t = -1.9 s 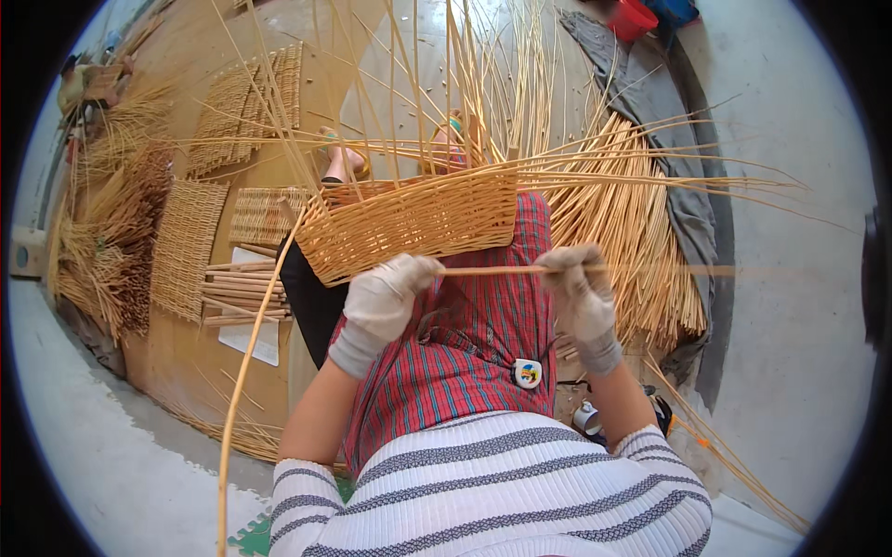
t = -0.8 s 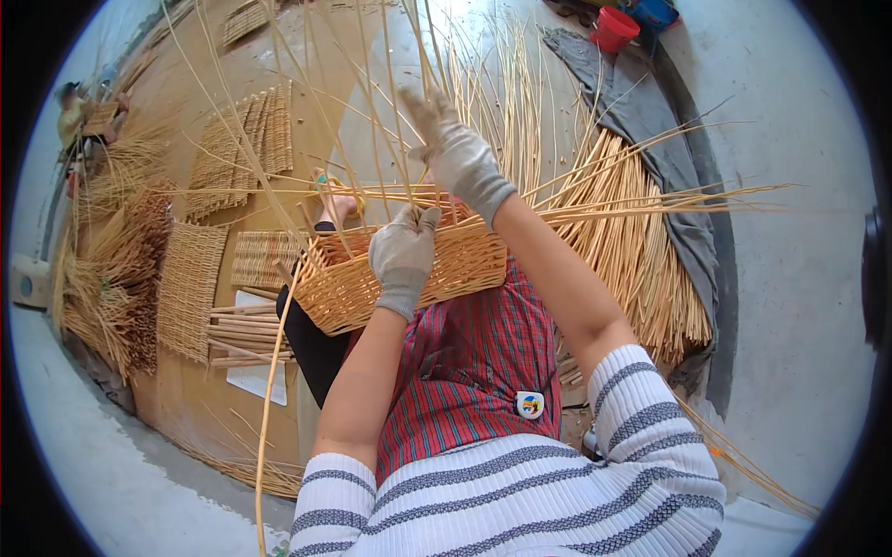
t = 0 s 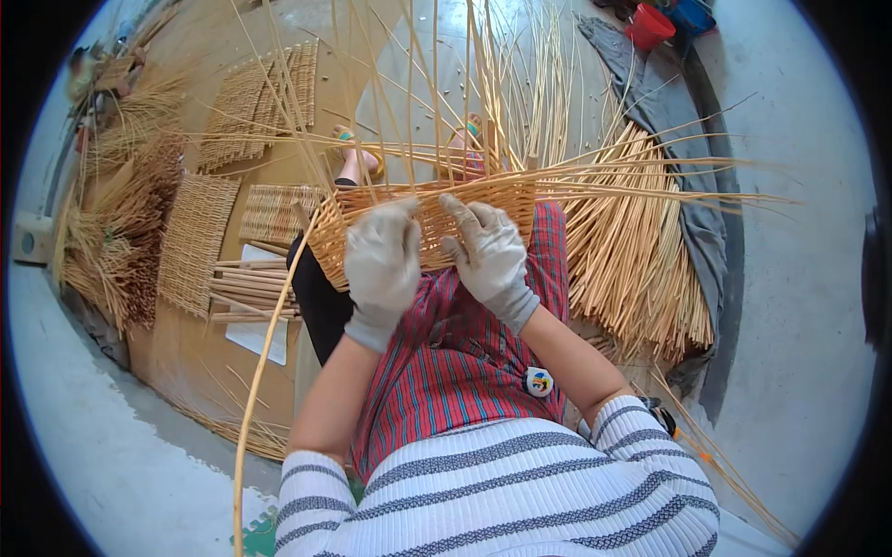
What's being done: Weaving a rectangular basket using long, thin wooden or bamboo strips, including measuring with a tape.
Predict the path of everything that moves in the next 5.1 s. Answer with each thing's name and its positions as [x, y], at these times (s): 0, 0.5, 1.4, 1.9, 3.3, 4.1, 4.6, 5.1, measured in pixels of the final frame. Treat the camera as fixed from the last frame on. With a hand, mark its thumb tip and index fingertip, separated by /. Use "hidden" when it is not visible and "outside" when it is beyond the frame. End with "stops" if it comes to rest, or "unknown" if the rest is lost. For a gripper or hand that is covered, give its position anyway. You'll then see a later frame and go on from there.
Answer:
left hand: [409, 234]/[410, 209] [433, 190]/[412, 183] [494, 218]/[496, 172] [389, 209]/[389, 204] [394, 217]/[387, 201] [396, 212]/[381, 182] [387, 182]/[382, 200] [386, 199]/[381, 185]
right hand: [452, 234]/[446, 201] [518, 193]/[531, 173] [546, 143]/[564, 135] [422, 203]/[437, 188] [445, 153]/[428, 134] [467, 187]/[456, 178] [392, 111]/[388, 80] [420, 196]/[408, 171]

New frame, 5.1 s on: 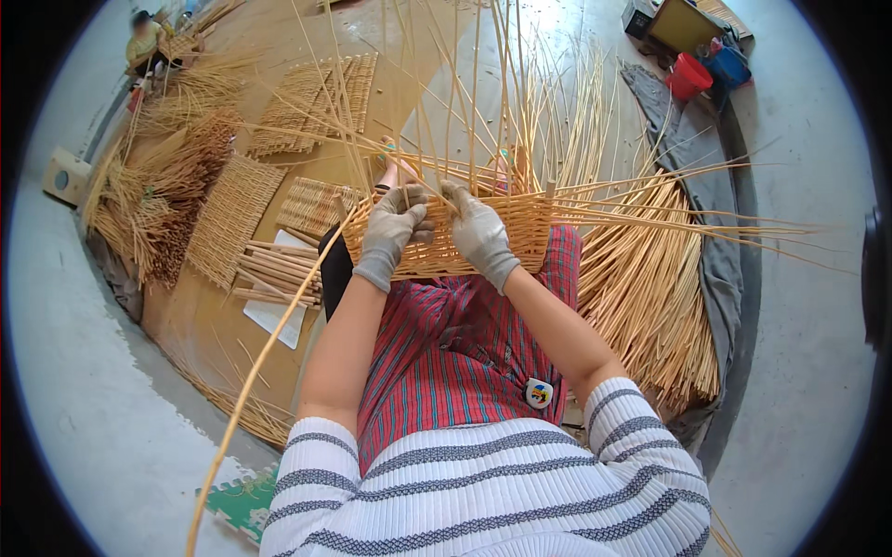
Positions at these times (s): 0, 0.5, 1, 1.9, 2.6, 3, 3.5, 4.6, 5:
rectangular wicker basket: [449, 234] [448, 231] [448, 231] [447, 220] [457, 240] [470, 227] [432, 245] [453, 233] [452, 235]
long thick willow rod: [251, 379] [251, 379] [230, 373] [328, 357] [186, 308] [160, 218] [192, 118] hidden hidden
left hand: [420, 202]/[418, 190] [368, 297]/[375, 278] [321, 429]/[315, 425] [350, 251]/[343, 233] [346, 255]/[343, 242] [335, 229]/[334, 221] [340, 194]/[340, 189] [396, 194]/[396, 209] [403, 202]/[393, 210]
right hand: [451, 205]/[443, 181] [372, 342]/[365, 323] [287, 303]/[267, 272] [304, 257]/[334, 265] [242, 260]/[247, 255] [219, 219]/[202, 219] [259, 139]/[250, 130] [439, 144]/[453, 106] [530, 208]/[526, 197]

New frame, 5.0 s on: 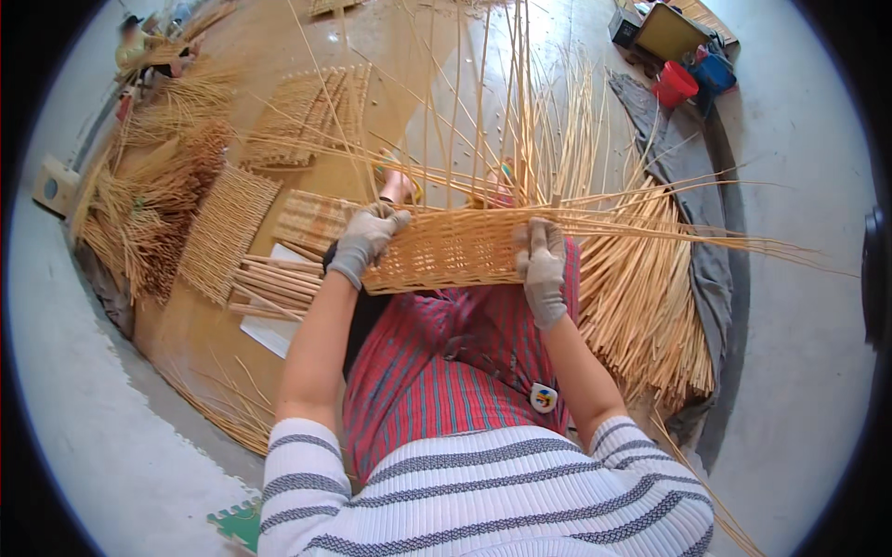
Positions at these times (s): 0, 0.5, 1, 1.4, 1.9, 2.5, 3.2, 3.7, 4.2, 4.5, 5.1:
rectangular wicker basket: [457, 248] [461, 242] [457, 239] [461, 242] [455, 243] [455, 243] [455, 243] [440, 243] [444, 206] [467, 167] [487, 184]
small tape measure: [542, 398] [543, 386] [544, 373] [545, 361] [516, 238] [593, 190] [589, 181] [558, 290] [571, 274] [560, 78] [551, 146]
left hand: [409, 216]/[398, 224] [432, 218]/[435, 201] [423, 208]/[435, 198] [443, 252]/[451, 224] [403, 240]/[403, 246] [338, 199]/[337, 195] [327, 201]/[326, 197] [543, 225]/[543, 181] [419, 132]/[425, 130] [384, 110]/[368, 109] [423, 106]/[437, 125]
right hand: [536, 220]/[531, 210] [525, 405]/[531, 377] [520, 404]/[517, 389] [537, 345]/[531, 340] [516, 249]/[501, 238] [584, 193]/[585, 188] [581, 179]/[580, 171] [574, 274]/[555, 270] [578, 247]/[565, 246] [549, 60]/[535, 44] [539, 117]/[533, 128]

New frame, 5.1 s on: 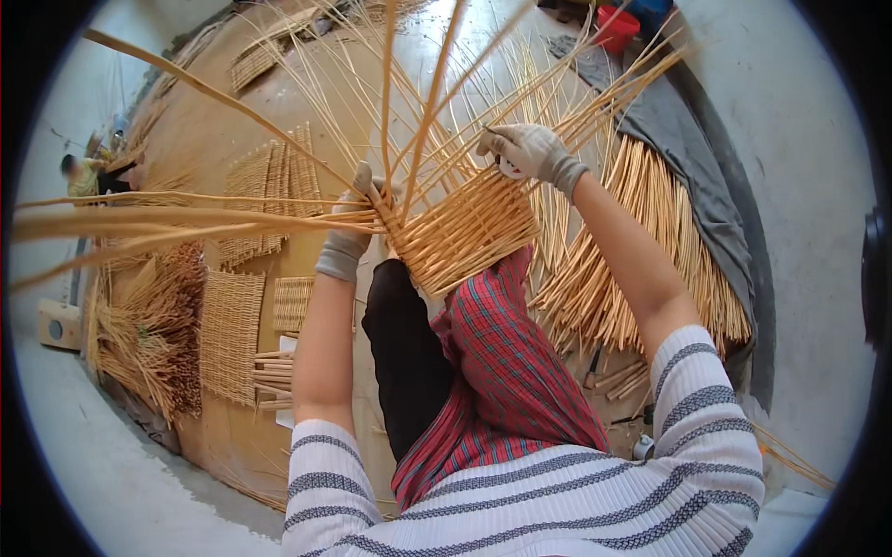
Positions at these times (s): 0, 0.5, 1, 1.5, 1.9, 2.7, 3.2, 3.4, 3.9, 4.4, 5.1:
rectangular wicker basket: [457, 226] [453, 241] [418, 264] [439, 306] [438, 305] [422, 293] [424, 290] [429, 292] [430, 297] [443, 288] [435, 280]
small tape measure: [509, 166] [503, 190] [485, 237] [537, 368] [557, 427] stops
left hand: [360, 173]/[383, 185] [330, 208]/[350, 206] [264, 207]/[307, 241] [366, 349]/[343, 325] [443, 351]/[412, 289] [434, 343]/[400, 295] [402, 367]/[367, 344] [402, 368]/[369, 351] [399, 368]/[374, 352] [398, 360]/[379, 341] [403, 361]/[378, 346]
right hand: [485, 140]/[484, 150] [479, 158]/[482, 172] [466, 188]/[484, 192] [519, 403]/[527, 383] [467, 370]/[443, 278] [456, 353]/[418, 278] [518, 413]/[500, 400] [526, 419]/[521, 413] [529, 405]/[521, 396] [502, 332]/[503, 277] [506, 328]/[517, 267]

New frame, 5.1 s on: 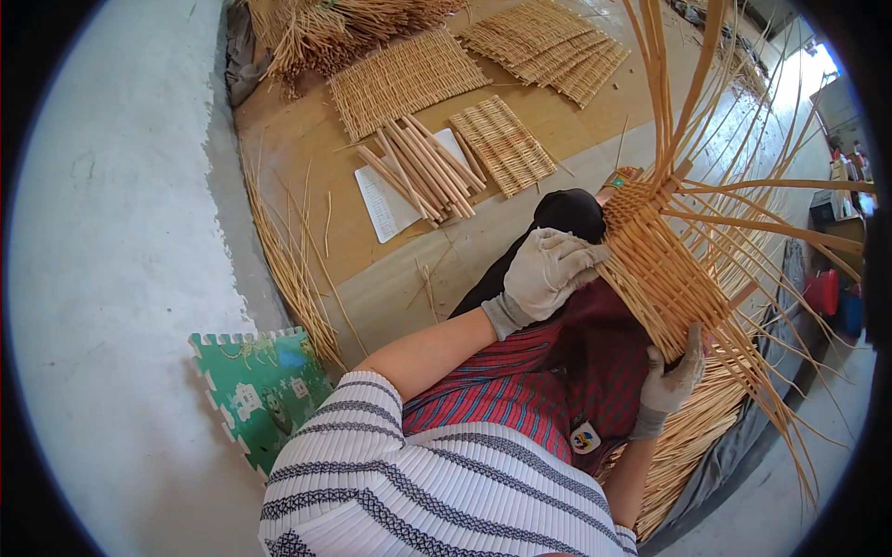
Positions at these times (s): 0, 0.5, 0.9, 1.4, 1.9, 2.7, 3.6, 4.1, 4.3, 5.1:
small tape measure: [584, 439] [584, 439] [584, 439] [584, 439] [584, 439] [609, 400] [750, 285] [746, 304] [734, 326] hidden
left hand: [593, 277]/[606, 249] [592, 276]/[603, 253] [587, 274]/[597, 251] [566, 263]/[572, 252] [574, 270]/[585, 260] [577, 357]/[580, 354] [636, 157]/[643, 149] [640, 150]/[642, 142] [596, 141]/[593, 139] [676, 324]/[708, 267]
right hand: [650, 346]/[698, 326] [647, 347]/[693, 328] [637, 344]/[683, 322] [635, 331]/[671, 302] [620, 373]/[649, 350] [603, 403]/[615, 375] [743, 277]/[739, 283] [746, 295]/[745, 309] [730, 325]/[723, 325] [741, 359]/[751, 350]

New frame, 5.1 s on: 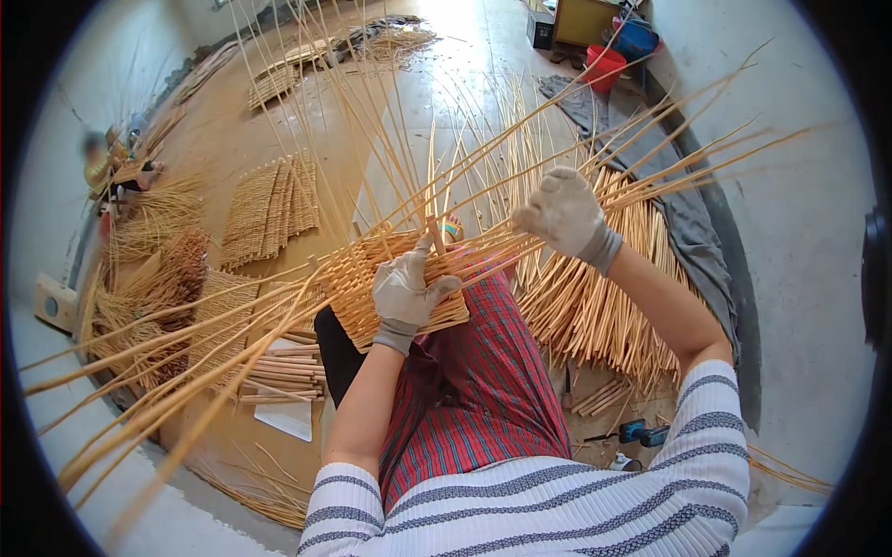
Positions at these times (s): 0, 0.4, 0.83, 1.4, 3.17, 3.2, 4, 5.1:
rectangular wicker basket: [390, 285] [389, 303] [404, 290] [383, 291] [404, 289] [405, 288] [408, 277] [415, 288]
left hand: [460, 283]/[423, 230] [423, 257]/[395, 236] [389, 242]/[395, 237] [467, 205]/[431, 153] [360, 354]/[354, 342] [376, 357]/[364, 341] [403, 292]/[347, 259] [397, 281]/[404, 290]
right hand: [520, 230]/[516, 215] [375, 247]/[363, 242] [414, 259]/[438, 235] [420, 233]/[425, 234] [459, 258]/[466, 243] [469, 263]/[476, 252] [325, 192]/[336, 183] [362, 196]/[347, 146]

